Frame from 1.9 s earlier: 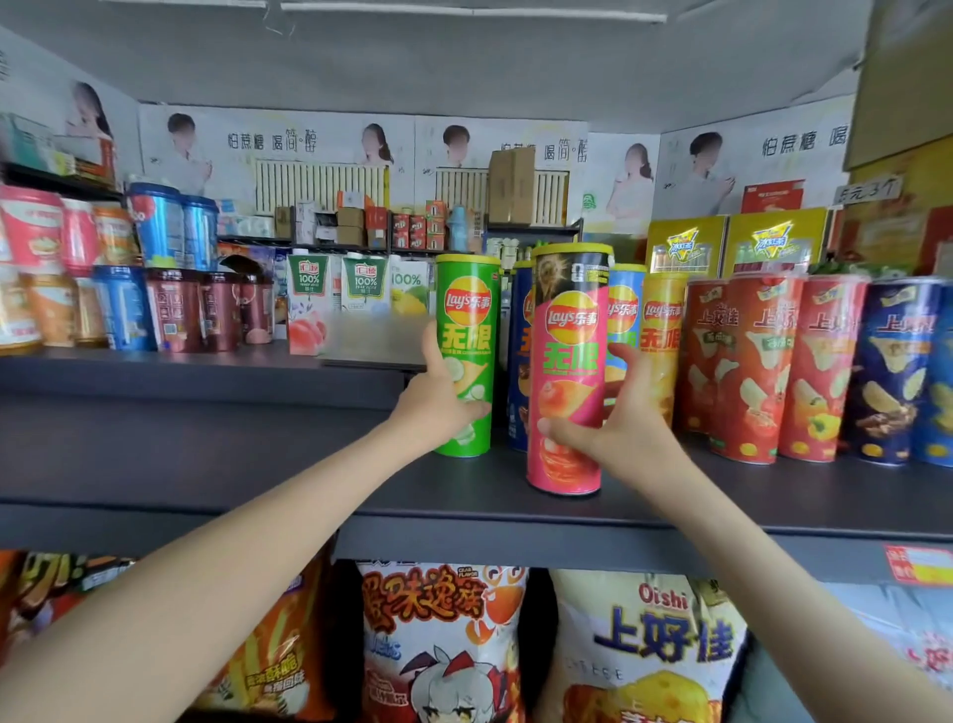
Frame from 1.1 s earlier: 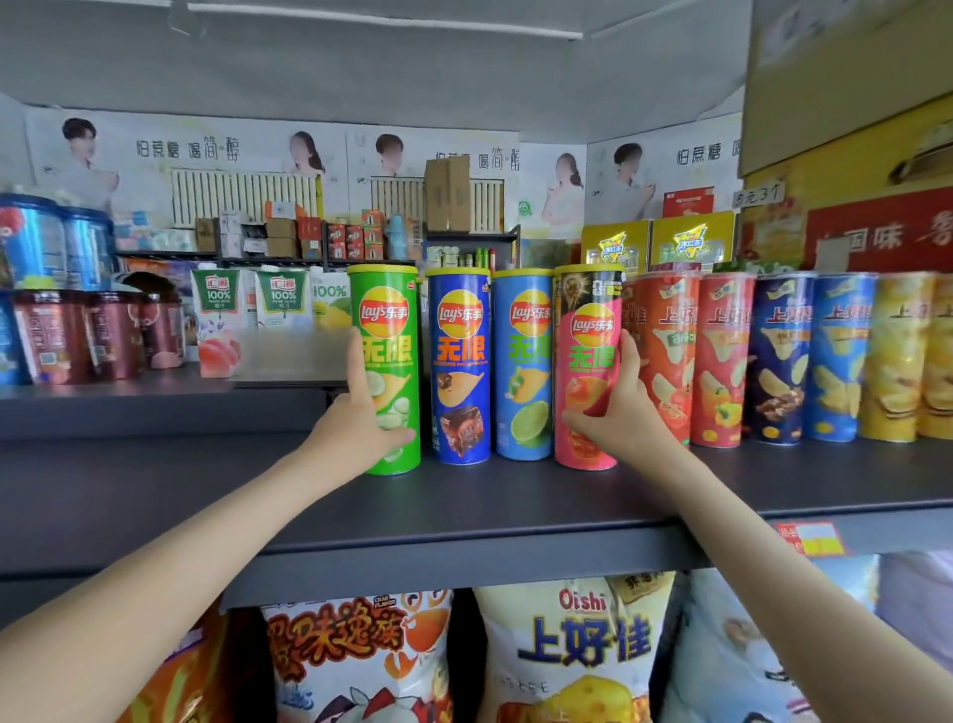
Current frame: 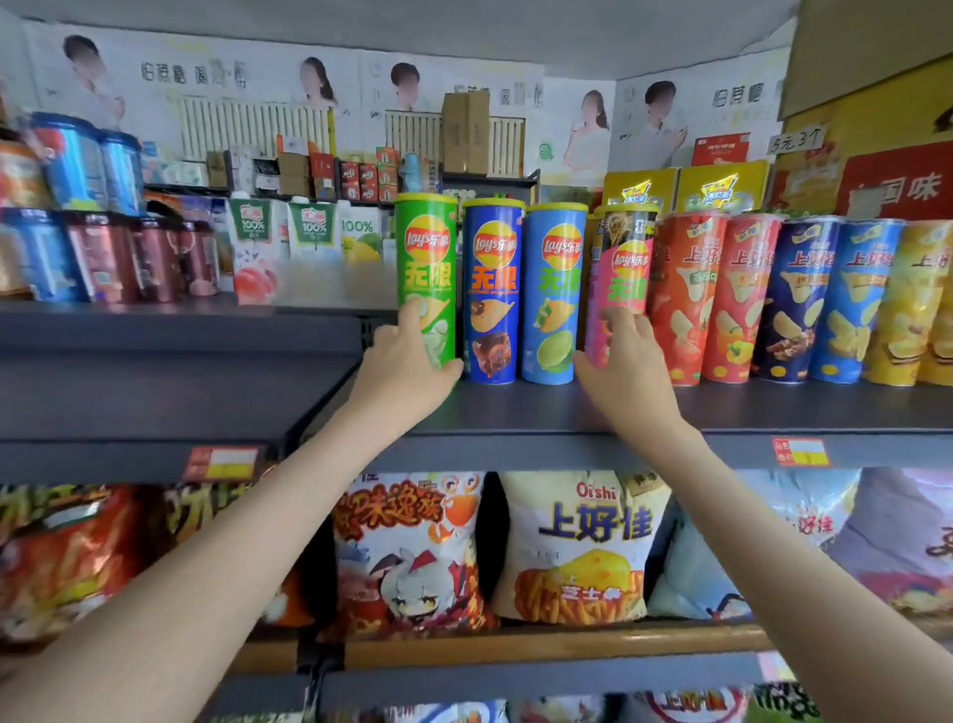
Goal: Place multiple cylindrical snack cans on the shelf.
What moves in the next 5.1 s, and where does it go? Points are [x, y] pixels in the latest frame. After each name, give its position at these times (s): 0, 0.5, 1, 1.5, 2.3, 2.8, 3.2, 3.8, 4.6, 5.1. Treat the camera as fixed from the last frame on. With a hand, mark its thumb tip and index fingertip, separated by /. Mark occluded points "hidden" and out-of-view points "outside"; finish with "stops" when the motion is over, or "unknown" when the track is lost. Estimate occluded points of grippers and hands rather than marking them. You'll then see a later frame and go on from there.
left hand: [459, 358]/[424, 298] outside unknown
right hand: [579, 355]/[600, 313] outside unknown

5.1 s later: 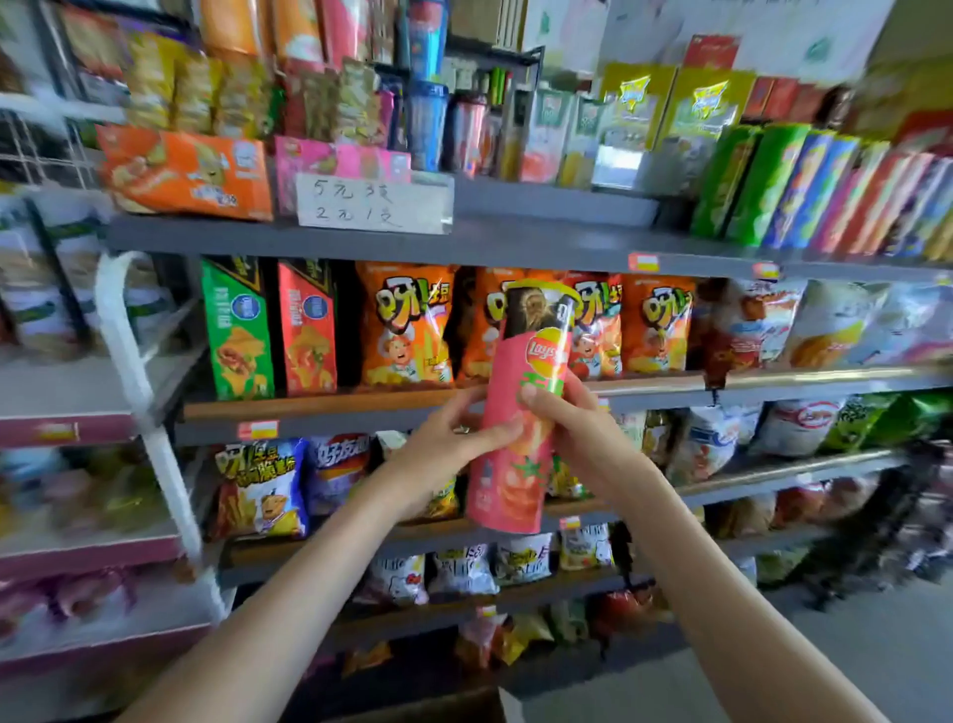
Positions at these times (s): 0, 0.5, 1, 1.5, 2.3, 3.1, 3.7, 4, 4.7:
pink Lay's chip can: [521, 407] [709, 316] [834, 241] [791, 161] [710, 182] [715, 181] [852, 203] hidden hidden
left hand: [530, 427]/[515, 388] [734, 334]/[700, 296] [854, 266]/[821, 236] [796, 184]/[767, 159] [711, 199]/[692, 183] [710, 208]/[703, 194] [769, 277]/[762, 264] [688, 525]/[671, 524] outside
right hand: [517, 395]/[511, 372] [711, 304]/[697, 286] [877, 259]/[861, 236] [820, 217]/[821, 196] [773, 170]/[790, 117] [765, 177]/[803, 118] [798, 265]/[784, 237] [721, 484]/[695, 459] outside

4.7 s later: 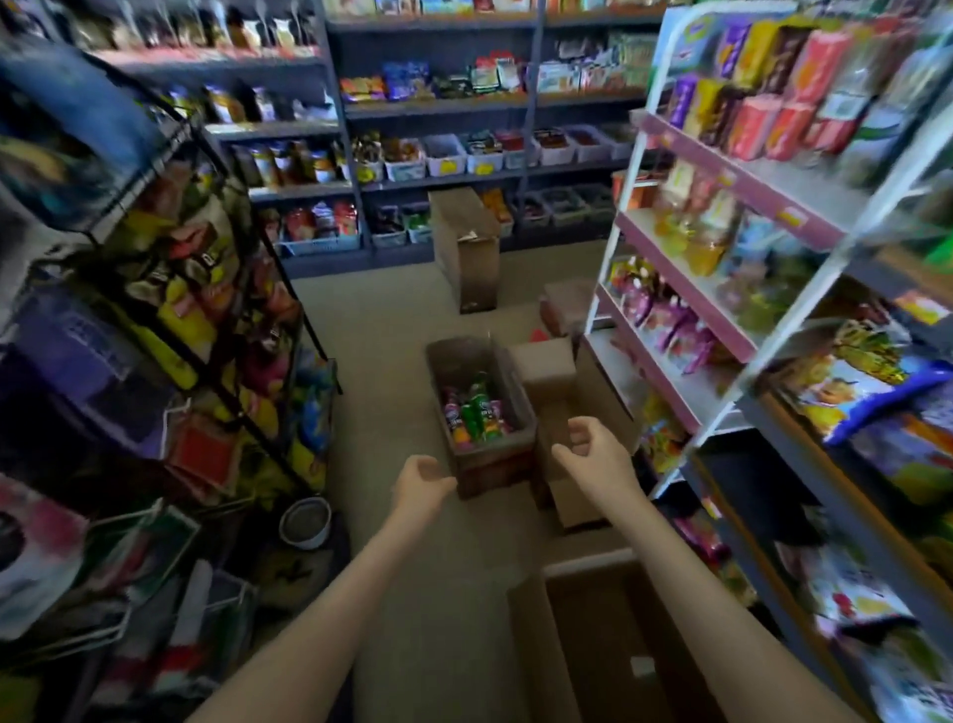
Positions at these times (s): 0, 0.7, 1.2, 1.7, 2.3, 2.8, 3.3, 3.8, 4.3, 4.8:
pink Copico chip can: [456, 422] [456, 422] [456, 422] [458, 423] [472, 414] [511, 303] [639, 287] [918, 282] hidden hidden
green Copico chip can: [481, 416] [481, 416] [481, 416] [488, 420] [492, 404] [536, 307] [678, 291] outside hidden hidden
left hand: [454, 479]/[437, 464] [462, 385]/[452, 377] [470, 420]/[449, 419] [471, 426]/[451, 424] [481, 411]/[461, 413] [515, 302]/[507, 307] [644, 299]/[642, 273] [927, 306]/outside unknown
right hand: [553, 442]/[562, 424] [515, 378]/[525, 377] [489, 416]/[497, 417] [479, 423]/[489, 425] [484, 410]/[493, 409] [524, 318]/[537, 315] [657, 312]/[717, 283] [949, 343]/outside unknown

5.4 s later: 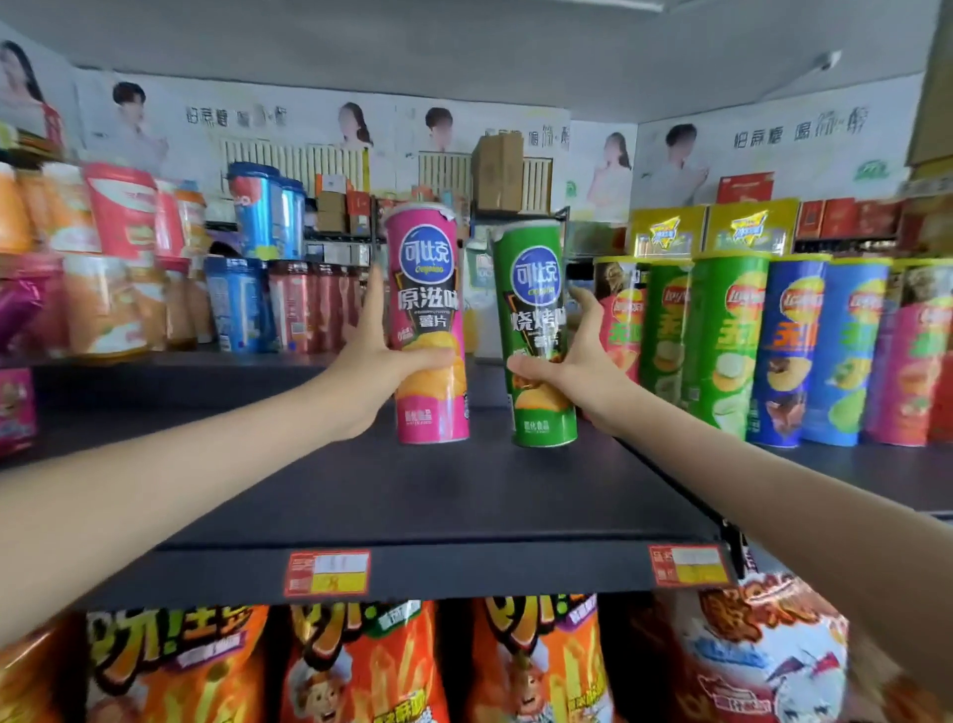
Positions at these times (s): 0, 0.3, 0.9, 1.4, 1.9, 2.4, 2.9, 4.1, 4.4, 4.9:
pink Copico chip can: [427, 323] [455, 334] [467, 342] [464, 342] [477, 337] [481, 336] [484, 336] hidden hidden hidden
left hand: [455, 359]/[384, 262] [484, 370]/[425, 286] [486, 384]/[459, 341] [496, 389]/[447, 335] [504, 378]/[469, 347] [502, 382]/[467, 350] [510, 378]/[461, 342] outside unknown
right hand: [511, 367]/[566, 295] [521, 377]/[579, 312] [515, 399]/[569, 306] [525, 387]/[577, 306] [527, 387]/[578, 307] [530, 383]/[577, 308] [530, 383]/[578, 307] outside unknown

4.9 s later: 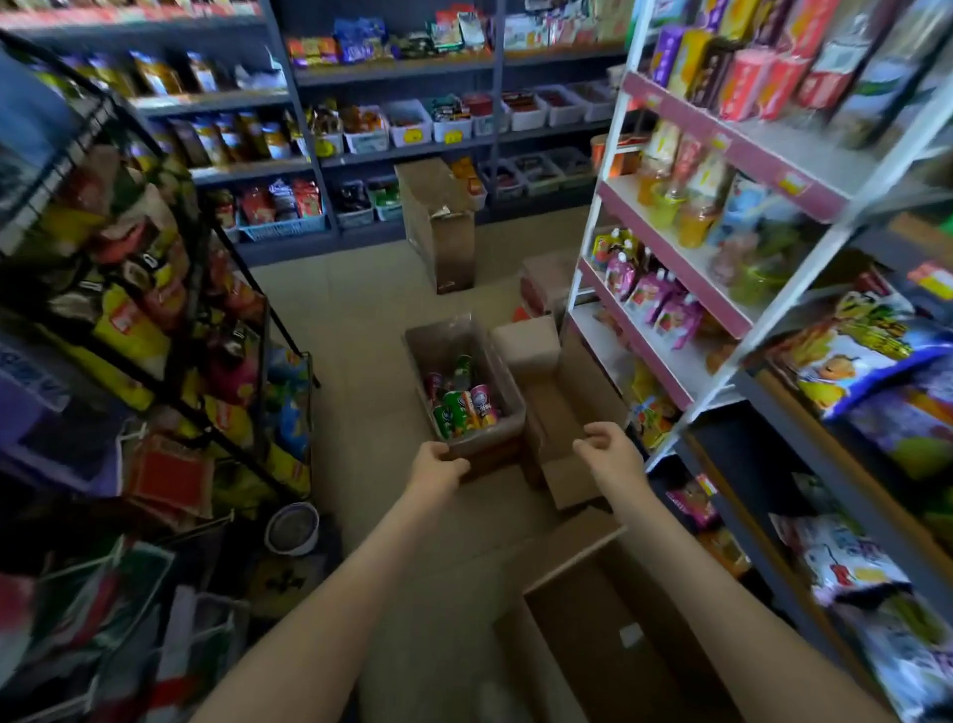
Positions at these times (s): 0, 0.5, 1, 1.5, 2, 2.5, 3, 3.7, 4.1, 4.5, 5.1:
green Copico chip can: [456, 413] [456, 413] [456, 413] [460, 418] [473, 347] [608, 302] outside hidden hidden hidden hidden
pink Copico chip can: [484, 405] [484, 405] [484, 405] [485, 411] [500, 341] [649, 298] outside hidden hidden hidden hidden
left hand: [469, 463]/[449, 449] [442, 369]/[430, 365] [462, 393]/[446, 391] [475, 414]/[450, 399] [482, 354]/[461, 326] [607, 315]/[616, 271] outside unknown
right hand: [576, 439]/[582, 430] [508, 352]/[520, 349] [491, 387]/[503, 381] [476, 419]/[493, 395] [492, 353]/[514, 323] [630, 314]/[685, 267] outside unknown

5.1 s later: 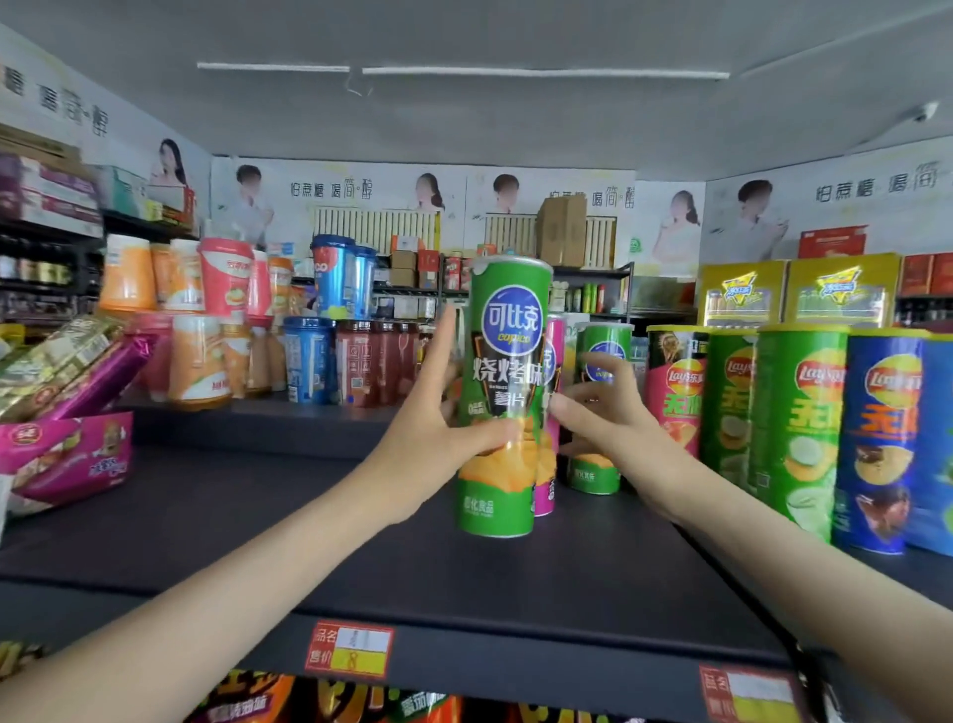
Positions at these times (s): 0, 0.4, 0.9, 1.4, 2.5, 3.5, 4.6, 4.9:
green Copico chip can: [503, 397] [604, 418] [621, 424] [609, 420] [622, 590] hidden hidden hidden
pink Copico chip can: [548, 417] [548, 417] [531, 415] [532, 414] [548, 555] hidden hidden hidden
left hand: [517, 424]/[449, 302] [615, 425]/[566, 328] [551, 469]/[505, 410] [550, 475]/[526, 418] outside unknown
right hand: [538, 401]/[572, 356] [604, 470]/[604, 418] [608, 470]/[619, 427] [583, 481]/[610, 440] outside unknown

